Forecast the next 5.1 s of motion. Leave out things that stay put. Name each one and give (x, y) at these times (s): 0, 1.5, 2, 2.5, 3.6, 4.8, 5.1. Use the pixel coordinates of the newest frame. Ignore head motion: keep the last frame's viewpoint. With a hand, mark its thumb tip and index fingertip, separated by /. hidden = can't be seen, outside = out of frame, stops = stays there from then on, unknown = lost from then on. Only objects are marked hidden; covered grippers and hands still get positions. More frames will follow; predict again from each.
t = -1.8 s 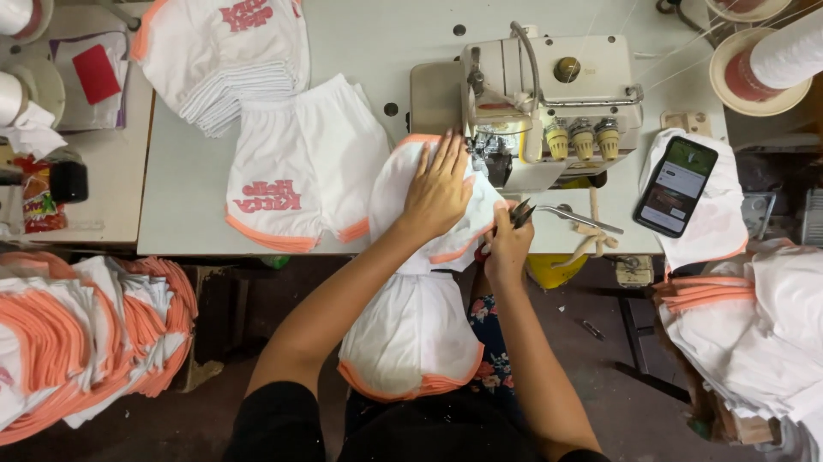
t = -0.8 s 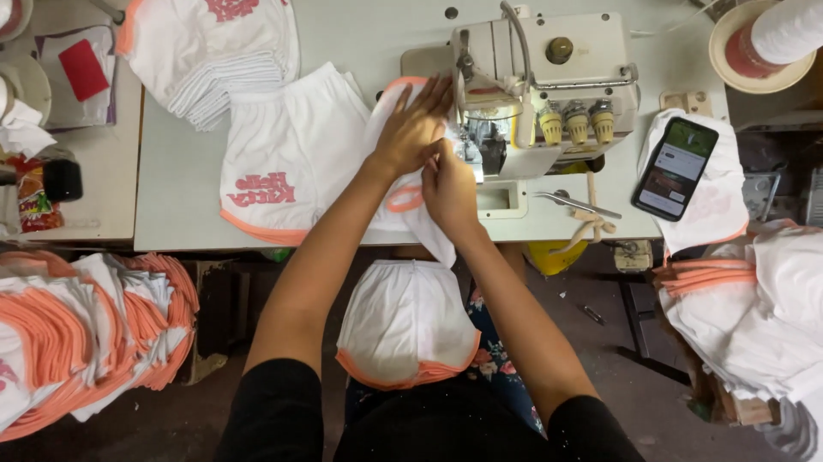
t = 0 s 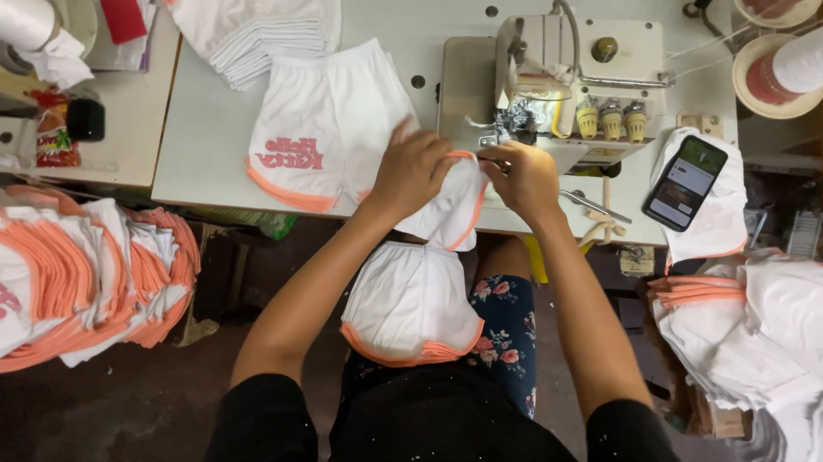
white shorts with orange trim: (450, 199) (333, 129) stops
white shorts with orange trim: (409, 305) (409, 305) (409, 305) (409, 305) (412, 313) (455, 200) (462, 192)
small scissors: (495, 163) hidden hidden hidden hidden (555, 203) (548, 213)
left hand: (458, 160)/(450, 153) (347, 220)/(346, 210) (346, 230)/(346, 221) (379, 293)/(383, 293) (402, 271)/(401, 267) (509, 176)/(508, 150) (496, 163)/(497, 129)

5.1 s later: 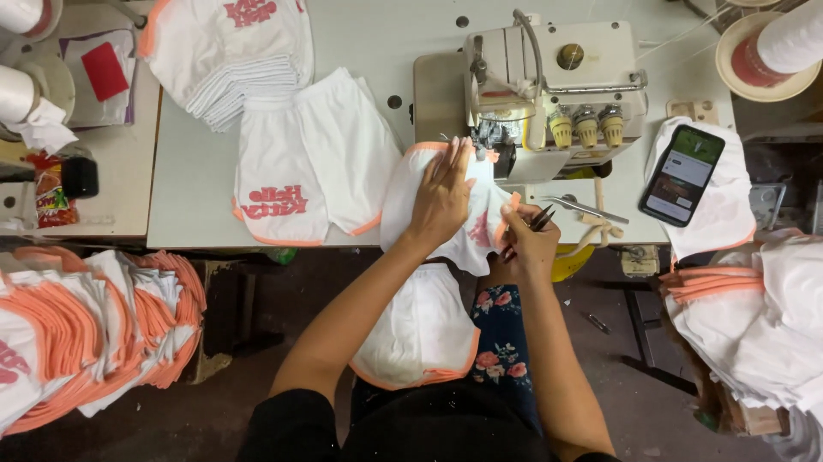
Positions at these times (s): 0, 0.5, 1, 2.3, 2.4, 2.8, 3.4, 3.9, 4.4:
white shorts with orange trim: (447, 208) (443, 204) (451, 204) (439, 117) (436, 111) (416, 124) (431, 201) (446, 194) (429, 196)
small scissors: (538, 221) (532, 207) (533, 204) (513, 189) (513, 189) (516, 202) (499, 202) (521, 217) (476, 234)
left hand: (475, 177)/(472, 144) (471, 131)/(471, 116) (439, 153)/(444, 156) (423, 189)/(450, 173) (414, 182)/(443, 162) (414, 125)/(390, 121) (443, 177)/(467, 165) (470, 171)/(471, 142) (433, 171)/(437, 133)
right hand: (506, 207)/(510, 210) (500, 194)/(506, 201) (507, 187)/(505, 191) (484, 176)/(489, 194) (484, 173)/(490, 196) (503, 197)/(493, 200) (464, 195)/(475, 200) (497, 205)/(506, 202) (463, 228)/(466, 224)

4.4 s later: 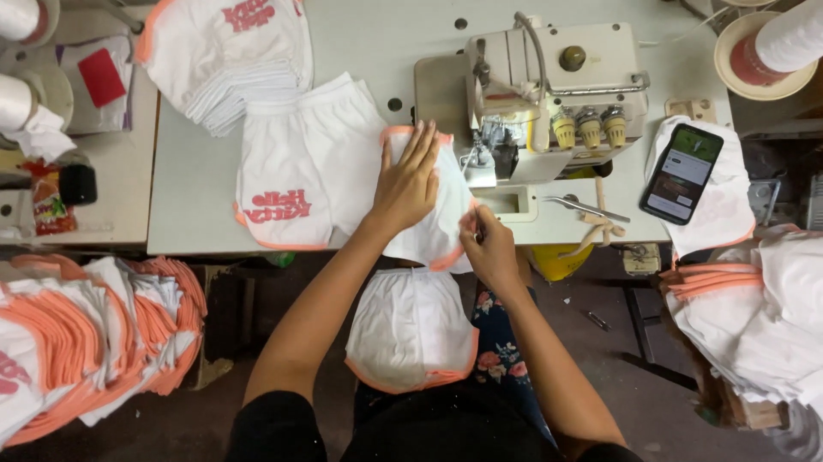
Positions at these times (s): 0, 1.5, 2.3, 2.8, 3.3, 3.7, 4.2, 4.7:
white shorts with orange trim: (431, 199) (300, 162) (313, 172) stops
white shorts with orange trim: (411, 330) (411, 330) (414, 347) (417, 339) (416, 338) (423, 271) (445, 223) (450, 213)
small scissors: (480, 236) (386, 233) (455, 310) (445, 298) (450, 291) (500, 268) (535, 223) (540, 218)
left hand: (435, 174)/(439, 136) (221, 236)/(230, 227) (384, 324)/(386, 322) (399, 300)/(396, 294) (398, 298)/(393, 293) (395, 260)/(389, 261) (474, 182)/(472, 179) (468, 183)/(468, 159)
right hand: (466, 230)/(469, 226) (370, 217)/(350, 215) (443, 320)/(440, 318) (433, 307)/(435, 299) (432, 304)/(435, 297) (449, 265)/(460, 257) (499, 225)/(506, 218) (508, 207)/(511, 209)

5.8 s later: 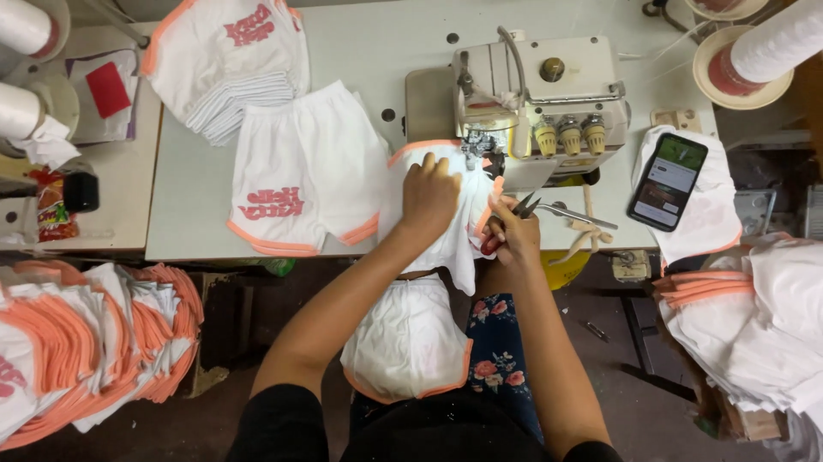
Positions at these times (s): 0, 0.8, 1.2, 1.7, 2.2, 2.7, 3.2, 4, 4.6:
white shorts with orange trim: (441, 212) (423, 134) (421, 127) (412, 135) (424, 213) (439, 209) (423, 204) (435, 251) (299, 159)
small scissors: (521, 210) (509, 211) (505, 196) (521, 213) (488, 215) (516, 227) (461, 232) (483, 239) (390, 232)
left hand: (451, 182)/(452, 188) (453, 217)/(474, 189) (411, 194)/(438, 174) (399, 121)/(391, 124) (434, 197)/(449, 188) (464, 179)/(462, 153) (424, 171)/(427, 136) (417, 243)/(418, 238) (156, 228)/(167, 213)
right hand: (492, 197)/(493, 202) (480, 197)/(479, 204) (474, 181)/(482, 203) (495, 193)/(495, 214) (454, 211)/(464, 218) (493, 211)/(496, 215) (449, 224)/(449, 220) (462, 248)/(457, 224) (362, 206)/(343, 206)

